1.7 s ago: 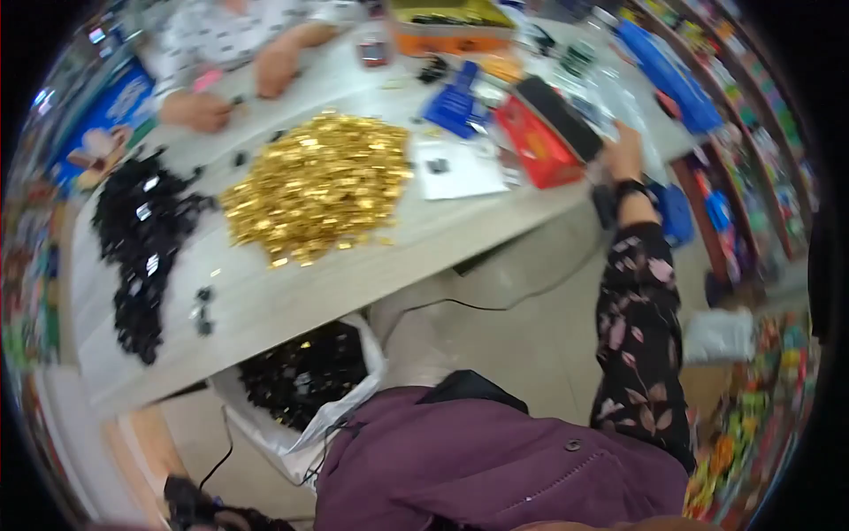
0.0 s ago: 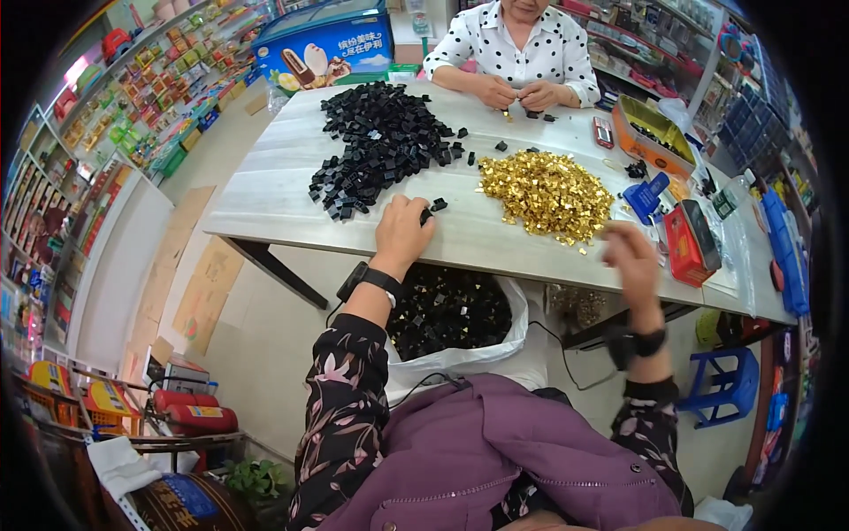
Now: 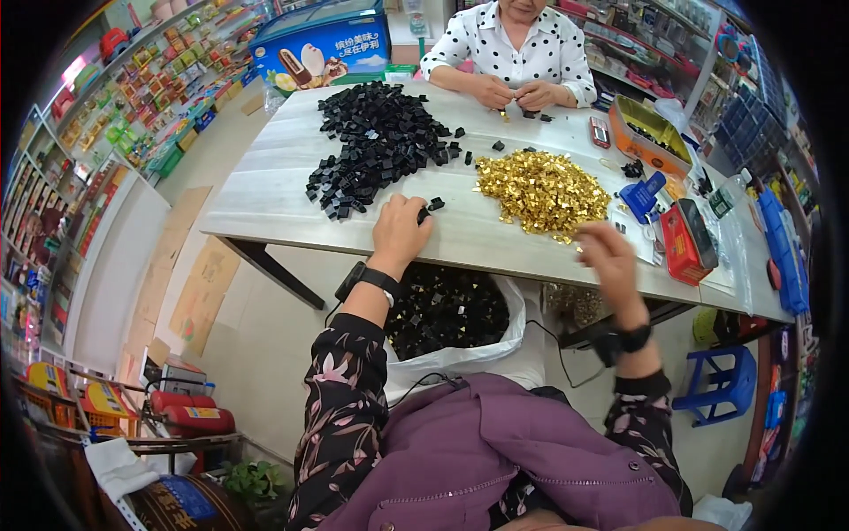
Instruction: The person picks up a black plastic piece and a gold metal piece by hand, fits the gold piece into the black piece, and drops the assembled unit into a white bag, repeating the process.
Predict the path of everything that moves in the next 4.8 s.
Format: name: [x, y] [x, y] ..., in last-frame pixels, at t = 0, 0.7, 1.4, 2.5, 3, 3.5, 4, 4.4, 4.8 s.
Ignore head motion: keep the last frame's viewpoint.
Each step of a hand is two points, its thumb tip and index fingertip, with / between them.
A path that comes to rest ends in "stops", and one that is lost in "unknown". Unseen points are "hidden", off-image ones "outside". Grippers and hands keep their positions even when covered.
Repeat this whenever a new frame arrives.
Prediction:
small black plastic piece: [422, 215] [395, 199] hidden [468, 227] [419, 217] hidden hidden hidden hidden
small black plastic piece: [435, 204] [435, 204] [435, 204] [435, 204] [435, 204] [436, 208] [465, 229] [467, 247] [466, 257]
left hand: [429, 220]/[420, 206] [386, 195]/[396, 189] [444, 201]/[453, 200] [477, 229]/[482, 220] [421, 193]/[430, 192] [437, 211]/[431, 206] [463, 229]/[468, 228] [473, 255]/[478, 244] [473, 266]/[475, 251]
right hand: [597, 240]/[590, 228] [507, 228]/[508, 217] [503, 227]/[506, 219] [485, 215]/[484, 213] [500, 221]/[502, 222] [496, 227]/[498, 226] [488, 215]/[484, 213] [476, 226]/[474, 219] [482, 237]/[477, 240]

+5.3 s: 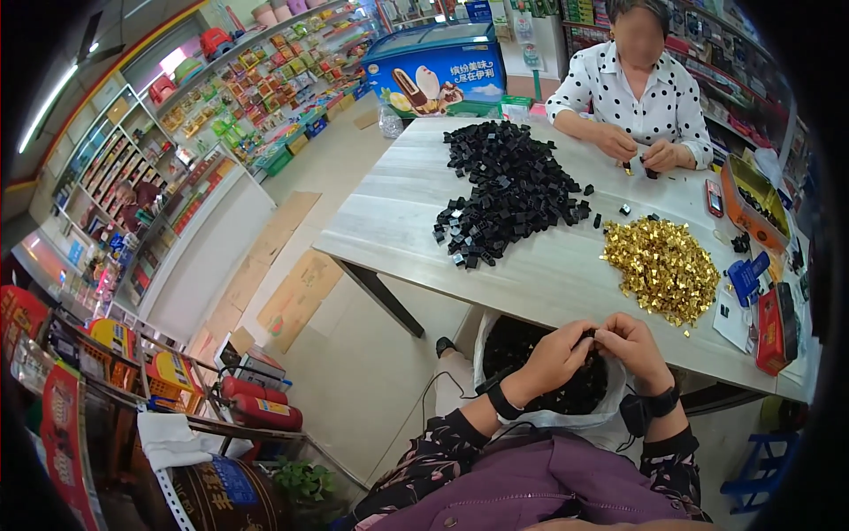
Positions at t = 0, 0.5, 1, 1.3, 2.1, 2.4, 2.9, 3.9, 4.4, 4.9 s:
small black plastic piece: [589, 333] [559, 309] [551, 318] [557, 315] [566, 328] [569, 334] [562, 341] hidden hidden hidden
small black plastic piece: hidden hidden hidden hidden hidden hidden hidden [478, 257] [479, 261] [529, 320]
left hand: [589, 342]/[595, 327] [560, 316]/[563, 305] [559, 320]/[560, 313] [554, 320]/[560, 308] [569, 336]/[573, 321] [569, 344]/[574, 329] [563, 344]/[568, 331] [489, 260]/[474, 252] [480, 256]/[478, 258] [527, 323]/[526, 310]
right hand: [602, 332]/[600, 339] [625, 314]/[625, 315] [626, 310]/[632, 297] [620, 303]/[626, 301] [588, 326]/[584, 331] [583, 334]/[582, 340] [573, 341]/[573, 345] [628, 303]/[632, 298] [630, 302]/[632, 295] [638, 299]/[639, 291]

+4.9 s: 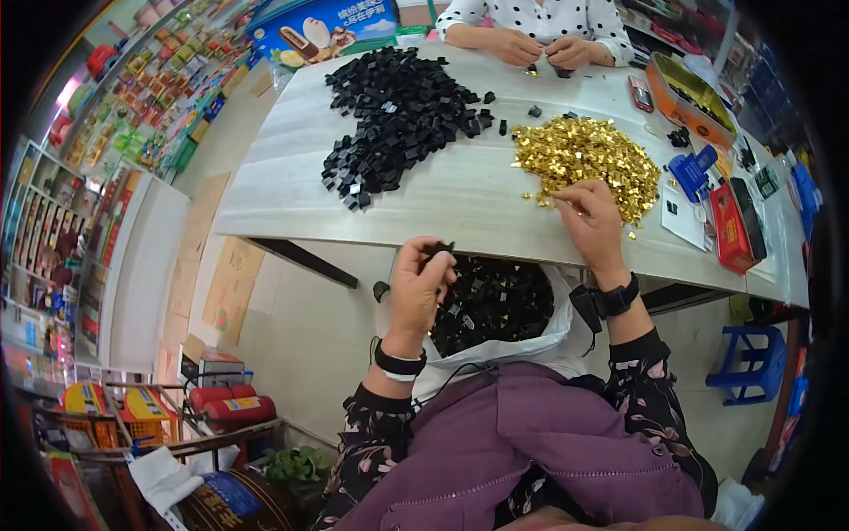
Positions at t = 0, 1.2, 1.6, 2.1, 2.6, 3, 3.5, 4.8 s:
small black plastic piece: [439, 248] [492, 282] [452, 262] [460, 257] [476, 259] [483, 270] [490, 268] [492, 308]
small gold metal piece: hidden hidden [456, 257] [467, 258] [472, 269] [476, 277] [484, 269] [487, 310]
left hand: [437, 253]/[433, 239] [489, 290]/[495, 272] [465, 270]/[461, 253] [472, 263]/[467, 246] [486, 272]/[482, 247] [486, 284]/[481, 258] [488, 280]/[488, 260] [506, 312]/[507, 310]
right hand: [564, 204]/[563, 194] [499, 277]/[501, 283] [525, 210]/[525, 202] [530, 206]/[533, 200] [488, 262]/[486, 259] [493, 268]/[492, 268] [507, 265]/[505, 270] [529, 310]/[521, 311]

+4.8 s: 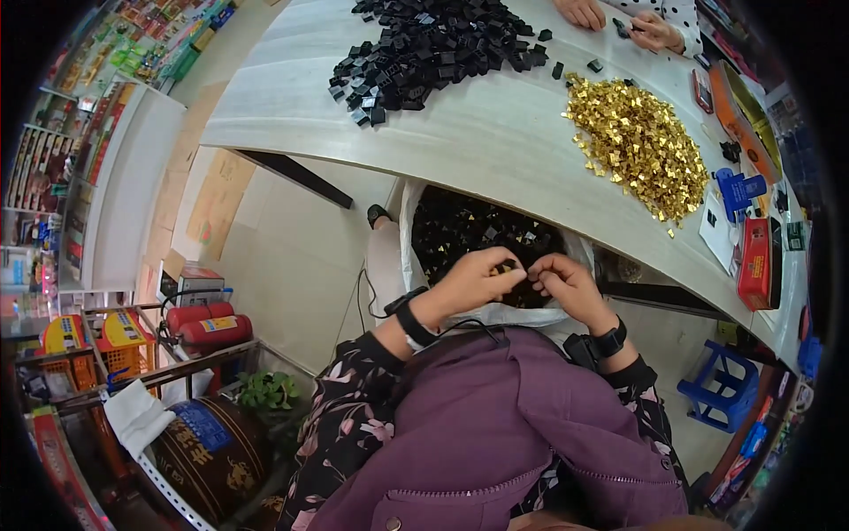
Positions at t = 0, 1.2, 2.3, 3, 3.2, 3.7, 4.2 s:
small black plastic piece: hidden hidden [464, 194] [490, 170] [504, 177] [509, 204] [522, 217]
small gold metal piece: hidden hidden hidden [540, 160] [524, 181] [504, 202] hidden
left hand: [521, 276]/[521, 273] [449, 203]/[455, 181] [453, 202]/[461, 181] [491, 175]/[496, 154] [502, 191]/[508, 170] [507, 217]/[512, 195] [517, 226]/[526, 206]
right hand: [543, 277]/[534, 276] [555, 271]/[543, 263] [564, 137]/[570, 135] [556, 155]/[548, 165] [539, 179]/[531, 188] [535, 200]/[527, 210] [534, 213]/[534, 227]

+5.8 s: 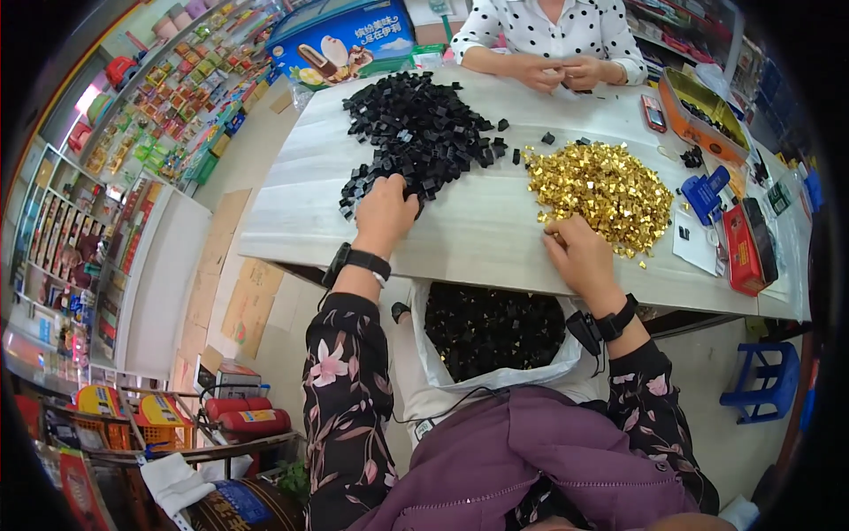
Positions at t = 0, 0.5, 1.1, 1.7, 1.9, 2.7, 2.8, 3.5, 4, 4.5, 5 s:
small black plastic piece: hidden [443, 237] [524, 246] [524, 247] [526, 250] [512, 241] [513, 241] [524, 245] [527, 249] [518, 235] [463, 233]
small gold metal piece: hidden hidden [537, 241] [534, 250] [531, 249] [520, 244] [521, 244] [519, 244] [517, 238] [515, 232] [466, 232]
left hand: [414, 196]/[403, 184] [435, 239]/[441, 230] [530, 255]/[535, 240] [524, 256]/[529, 239] [525, 258]/[531, 242] [527, 250]/[520, 232] [526, 247]/[519, 230] [523, 253]/[527, 237] [528, 257]/[533, 242] [520, 246]/[525, 233] [454, 222]/[465, 222]
right hand: [551, 240]/[554, 228] [555, 237]/[557, 230] [541, 247]/[537, 247] [540, 245]/[539, 251] [539, 249]/[540, 256] [562, 247]/[565, 240] [559, 246]/[560, 238] [544, 246]/[539, 236] [544, 247]/[543, 245] [536, 231]/[535, 236] [544, 221]/[548, 214]

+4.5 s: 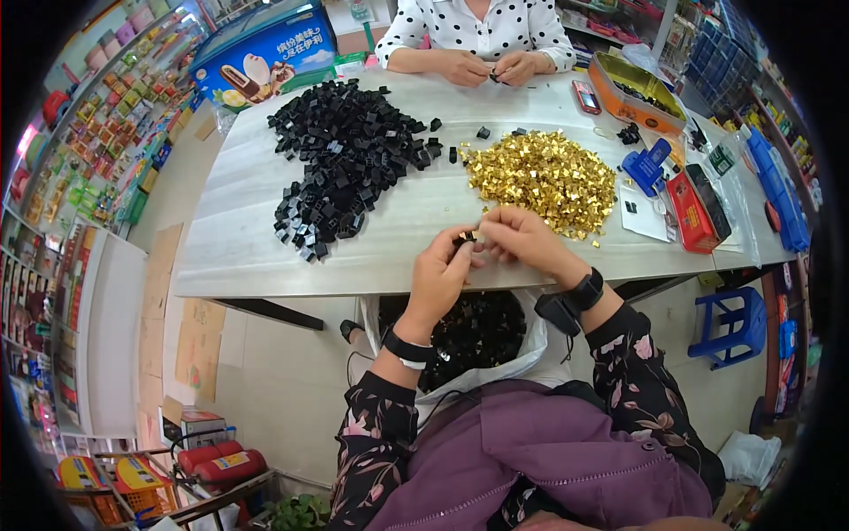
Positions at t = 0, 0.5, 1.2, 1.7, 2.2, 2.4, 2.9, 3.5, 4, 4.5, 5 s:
small black plastic piece: [466, 238] [408, 244] hidden hidden hidden hidden hidden hidden hidden hidden hidden
small black plastic piece: hidden hidden [359, 197] [468, 239] [476, 248] [476, 251] [475, 249] [444, 234] [451, 238] [462, 238] [466, 247]
small gold metal piece: [462, 235] [411, 242] hidden hidden hidden hidden hidden hidden hidden hidden hidden
small gold metal piece: hidden hidden hidden hidden [489, 241] [484, 239] [470, 235] [454, 230] [457, 236] [462, 233] hidden
left hand: [470, 249]/[473, 234] [397, 234]/[409, 232] [367, 204]/[354, 193] [470, 251]/[472, 241] [478, 257]/[482, 240] [481, 260]/[484, 245] [477, 257]/[481, 240] [463, 236]/[459, 221] [465, 236]/[459, 224] [472, 245]/[472, 228] [474, 254]/[475, 239]
right hand: [485, 230]/[483, 235] [490, 219]/[493, 212] [488, 243]/[484, 232] [486, 251]/[481, 244] [491, 247]/[486, 235] [492, 244]/[489, 238] [490, 246]/[491, 249] [487, 209]/[494, 207] [490, 206]/[496, 200] [481, 234]/[476, 231] [483, 242]/[478, 234]

